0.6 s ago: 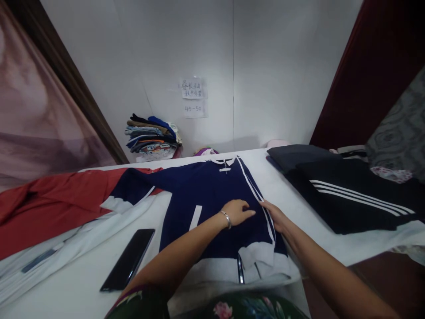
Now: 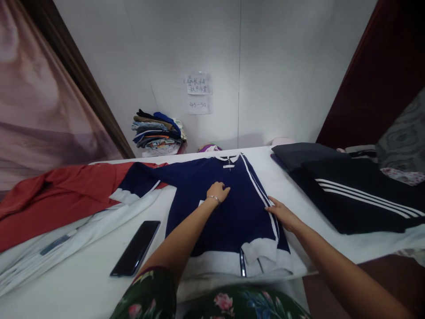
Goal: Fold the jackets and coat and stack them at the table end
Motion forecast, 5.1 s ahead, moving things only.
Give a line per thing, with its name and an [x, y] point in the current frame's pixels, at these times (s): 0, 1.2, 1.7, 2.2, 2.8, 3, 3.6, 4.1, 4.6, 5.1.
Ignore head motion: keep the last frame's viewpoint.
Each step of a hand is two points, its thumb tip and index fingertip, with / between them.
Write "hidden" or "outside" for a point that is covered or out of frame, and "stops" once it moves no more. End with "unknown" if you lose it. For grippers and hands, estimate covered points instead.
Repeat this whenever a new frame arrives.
left hand: [229, 188]/[225, 188] [215, 182]/[218, 185] unknown
right hand: [266, 207]/[268, 197] [248, 172]/[247, 166] [241, 181]/[241, 175] [274, 227]/[275, 214] [280, 249]/[274, 231] [282, 252]/[277, 236] [258, 247]/[255, 229] [244, 228]/[241, 208] [244, 236]/[240, 220] [248, 241]/[240, 225]

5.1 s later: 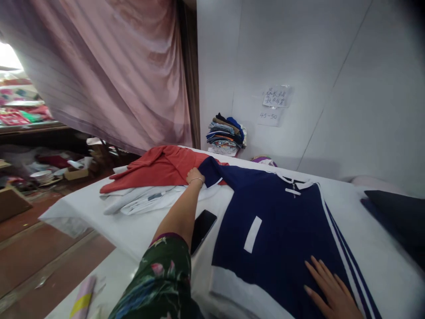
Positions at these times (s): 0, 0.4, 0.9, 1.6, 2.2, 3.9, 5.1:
navy jacket with white stripes: [282, 235] [283, 235] [287, 236] [285, 244] [289, 246] [305, 244] [302, 244]
left hand: [201, 174]/[197, 169] [200, 168]/[199, 166] [232, 141]/[235, 139] [253, 231]/[256, 220] [227, 240]/[221, 223] [279, 241]/[286, 254] [284, 261]/[278, 257]
right hand: [313, 300]/[302, 270] [308, 288]/[304, 262] [309, 286]/[304, 261] [316, 212]/[310, 207] [348, 123]/[331, 133] [297, 269]/[284, 264] [352, 271]/[357, 262]

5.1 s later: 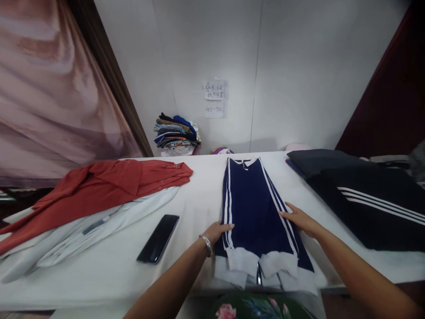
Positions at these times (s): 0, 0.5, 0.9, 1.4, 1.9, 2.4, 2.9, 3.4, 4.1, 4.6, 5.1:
navy jacket with white stripes: [252, 208] [212, 213] [206, 211] [218, 204] [248, 207] [248, 207] [247, 212] [252, 209] [257, 211] [255, 206] [250, 213]
left hand: [235, 226]/[234, 226] [182, 207]/[184, 203] [177, 209]/[179, 205] [181, 196]/[183, 189] [205, 189]/[209, 182] [213, 227]/[215, 217] [195, 207]/[198, 198] [192, 209]/[196, 208] [195, 198]/[193, 190] [193, 185]/[189, 184] [197, 188]/[184, 185]
right hand: [278, 211]/[284, 203] [237, 251]/[232, 239] [265, 178]/[270, 177] [283, 183]/[283, 182] [326, 240]/[325, 244] [246, 229]/[240, 218] [246, 203]/[243, 203] [243, 224]/[238, 221] [240, 228]/[236, 219] [245, 216]/[240, 211] [247, 211]/[243, 207]

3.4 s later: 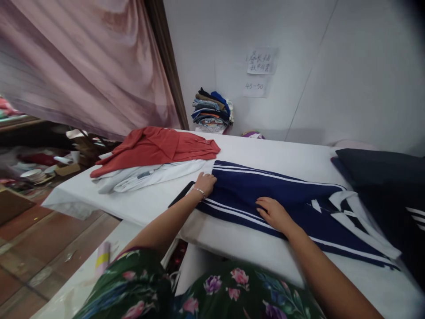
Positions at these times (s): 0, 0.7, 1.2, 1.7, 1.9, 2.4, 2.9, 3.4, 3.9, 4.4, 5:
left hand: [213, 181]/[216, 181] [218, 173]/[216, 165] [218, 161]/[214, 159] [221, 164]/[210, 159] [221, 163]/[209, 157] [221, 164]/[214, 156] [238, 172]/[235, 164] [239, 172]/[234, 164] [238, 171]/[234, 164] [238, 171]/[234, 164] [237, 167]/[234, 167]
right hand: [258, 209]/[253, 204] [254, 211]/[252, 202] [262, 202]/[258, 196] [265, 198]/[262, 193] [283, 192]/[280, 185] [288, 195]/[288, 190] [278, 179]/[283, 173] [265, 175]/[270, 168] [267, 181]/[269, 175] [308, 189]/[315, 184] [297, 216]/[297, 207]

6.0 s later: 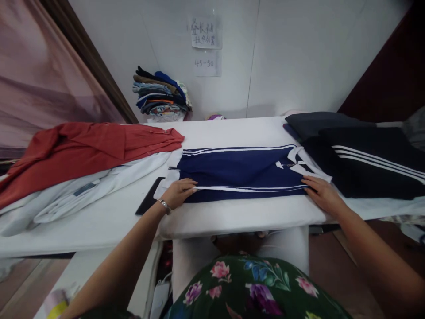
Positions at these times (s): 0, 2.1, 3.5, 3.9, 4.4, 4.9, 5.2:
left hand: [197, 190]/[198, 191] [178, 197]/[186, 187] [219, 166]/[217, 164] [208, 153]/[205, 149] [205, 148]/[204, 149] [202, 151]/[204, 150] [202, 152]/[204, 151]
right hand: [305, 188]/[299, 182] [298, 192]/[294, 180] [243, 174]/[241, 164] [253, 165]/[249, 159] [283, 147]/[284, 148] unknown

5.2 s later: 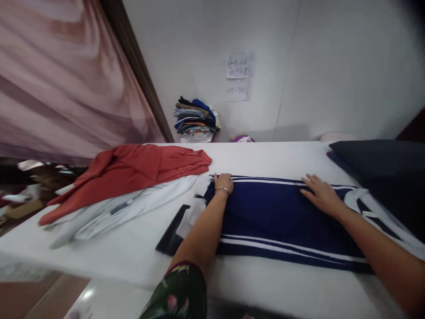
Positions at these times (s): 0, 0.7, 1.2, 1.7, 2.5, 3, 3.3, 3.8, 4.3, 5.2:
navy jacket with white stripes: [279, 214] [285, 215] [281, 214] [283, 218] [288, 225] [282, 218] [282, 218] [268, 211] [278, 222] [278, 222]
left hand: [231, 178]/[233, 177] [213, 179]/[205, 176] [209, 184]/[202, 178] unknown
right hand: [303, 190]/[300, 181] [296, 198]/[292, 191] [297, 198]/[293, 191] [296, 198]/[292, 191] [285, 220]/[276, 206] [284, 217]/[276, 203] [304, 222]/[296, 208] [390, 234]/[389, 225] [348, 231]/[340, 219] [305, 253]/[294, 241]

